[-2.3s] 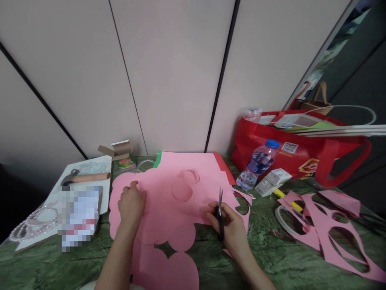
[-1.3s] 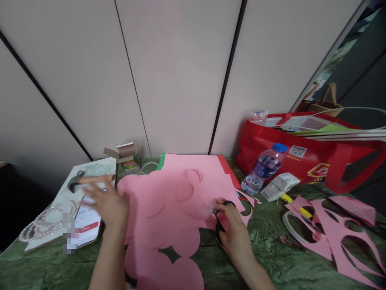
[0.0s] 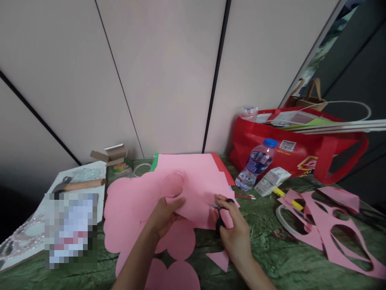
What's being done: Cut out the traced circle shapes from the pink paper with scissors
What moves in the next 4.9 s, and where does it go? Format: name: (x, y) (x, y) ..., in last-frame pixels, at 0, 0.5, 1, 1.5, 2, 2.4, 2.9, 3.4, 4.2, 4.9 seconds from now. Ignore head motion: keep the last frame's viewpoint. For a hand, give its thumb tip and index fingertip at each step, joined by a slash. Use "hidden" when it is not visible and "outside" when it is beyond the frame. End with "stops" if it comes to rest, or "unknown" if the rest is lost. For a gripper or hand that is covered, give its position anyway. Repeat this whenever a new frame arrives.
black-handled scissors: (218, 211) (205, 231) (212, 224) (208, 227) (209, 227) (214, 225) (220, 226) (223, 228) stops
pink paper sheet with traced circles: (193, 203) (184, 187) (190, 196) (184, 200) (184, 198) (185, 202) (190, 197) (191, 198) stops
left hand: (186, 198)/(190, 195) (177, 185)/(176, 175) (184, 205)/(187, 192) (181, 205)/(181, 188) (188, 203)/(171, 205) (192, 209)/(177, 211) (201, 212)/(185, 220) (206, 218)/(194, 229) (207, 220)/(191, 231) (208, 221)/(201, 232)
right hand: (217, 211)/(215, 203) (189, 244)/(192, 228) (198, 229)/(197, 225) (194, 235)/(194, 230) (194, 233)/(195, 229) (199, 233)/(200, 223) (204, 225)/(200, 214) (208, 223)/(201, 212) (212, 223)/(201, 215) (212, 224)/(201, 216)

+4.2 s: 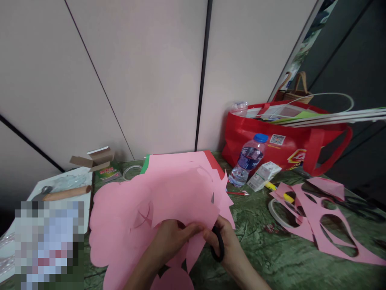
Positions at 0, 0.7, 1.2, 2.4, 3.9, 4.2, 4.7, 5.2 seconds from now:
left hand: (199, 225)/(183, 238) (200, 226)/(194, 238) (200, 226)/(193, 240) (192, 208)/(182, 234) (193, 214)/(186, 235) (196, 214)/(188, 239) stops
right hand: (202, 231)/(192, 220) (203, 231)/(192, 221) (205, 231)/(194, 222) (192, 248)/(193, 223) (197, 229)/(196, 217) (198, 225)/(198, 219) (196, 227)/(197, 219) (197, 228)/(198, 219)

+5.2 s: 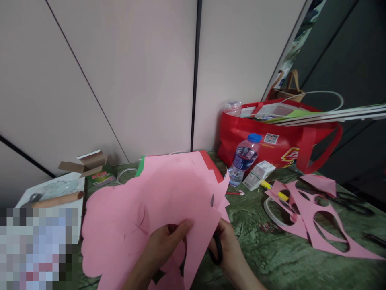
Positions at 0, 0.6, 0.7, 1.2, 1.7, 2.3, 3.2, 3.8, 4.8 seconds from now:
black-handled scissors: (216, 238) (216, 239) (216, 239) (215, 238) (214, 237) (212, 235) (210, 232) (209, 231) (211, 228)
pink paper sheet with traced circles: (185, 203) (184, 202) (185, 202) (184, 202) (182, 201) (181, 201) (178, 201) stops
left hand: (190, 220)/(184, 242) (188, 219)/(184, 241) (188, 219)/(185, 235) (186, 218)/(171, 237) (184, 216)/(167, 234) (181, 213)/(167, 230) (177, 210)/(165, 223) (174, 208)/(161, 221) (175, 214)/(163, 226)
right hand: (191, 235)/(193, 225) (191, 234)/(192, 224) (190, 236)/(193, 225) (190, 237)/(192, 224) (190, 235)/(190, 225) (189, 233)/(192, 230) (188, 232)/(194, 235) (191, 230)/(194, 233) (188, 235)/(201, 228)

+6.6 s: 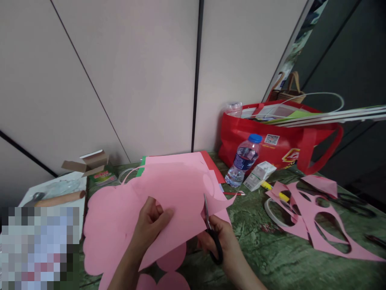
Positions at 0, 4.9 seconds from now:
right hand: (190, 231)/(199, 232) (196, 224)/(204, 224)

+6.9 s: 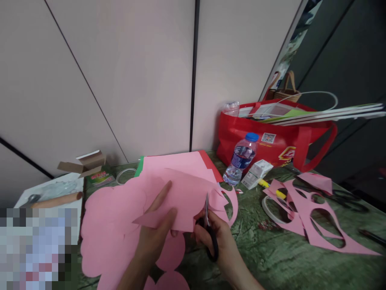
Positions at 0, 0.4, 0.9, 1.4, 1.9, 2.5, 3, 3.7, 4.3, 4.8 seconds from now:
pink paper sheet with traced circles: (182, 201) (185, 201) (185, 202) (186, 201) (185, 200) (182, 201) (181, 200) (179, 200) (175, 199) (170, 199)
left hand: (178, 207)/(168, 185) (180, 209)/(170, 185) (181, 209)/(171, 185) (181, 210)/(171, 185) (180, 209)/(171, 185) (178, 209)/(169, 186) (177, 210)/(168, 185) (174, 209)/(164, 184) (170, 207)/(158, 180) (174, 206)/(171, 200)
right hand: (192, 224)/(195, 222) (194, 223)/(196, 219) (193, 226)/(197, 218) (195, 224)/(200, 221) (194, 224)/(198, 223) (193, 223)/(196, 222) (193, 224)/(197, 224) (191, 226)/(197, 225) (191, 228)/(196, 229) (187, 228)/(194, 231)

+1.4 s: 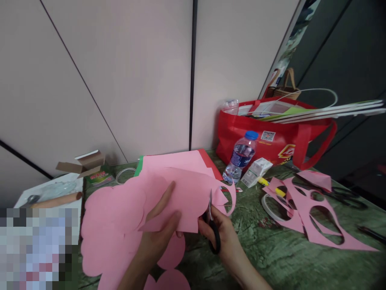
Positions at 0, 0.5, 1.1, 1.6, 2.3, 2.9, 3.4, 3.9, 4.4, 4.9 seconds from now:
black-handled scissors: (211, 220) (210, 220) (209, 221) (208, 221) (207, 222) (206, 224) stops
pink paper sheet with traced circles: (185, 201) (184, 200) (182, 200) (181, 200) (178, 199) (174, 199) (169, 198) (174, 198) stops
left hand: (180, 209)/(170, 184) (179, 209)/(170, 184) (177, 209)/(169, 185) (176, 209)/(167, 184) (173, 209)/(163, 184) (169, 206)/(157, 180) (174, 206)/(171, 199) (177, 210)/(170, 203) (177, 210)/(169, 200) (178, 210)/(168, 198)
right hand: (194, 223)/(199, 220) (193, 223)/(197, 222) (192, 222)/(195, 221) (192, 223)/(197, 223) (191, 225)/(197, 225) (191, 227)/(196, 228) (187, 227)/(193, 230) (190, 227)/(189, 216) (189, 230)/(191, 221) (189, 229)/(192, 224)

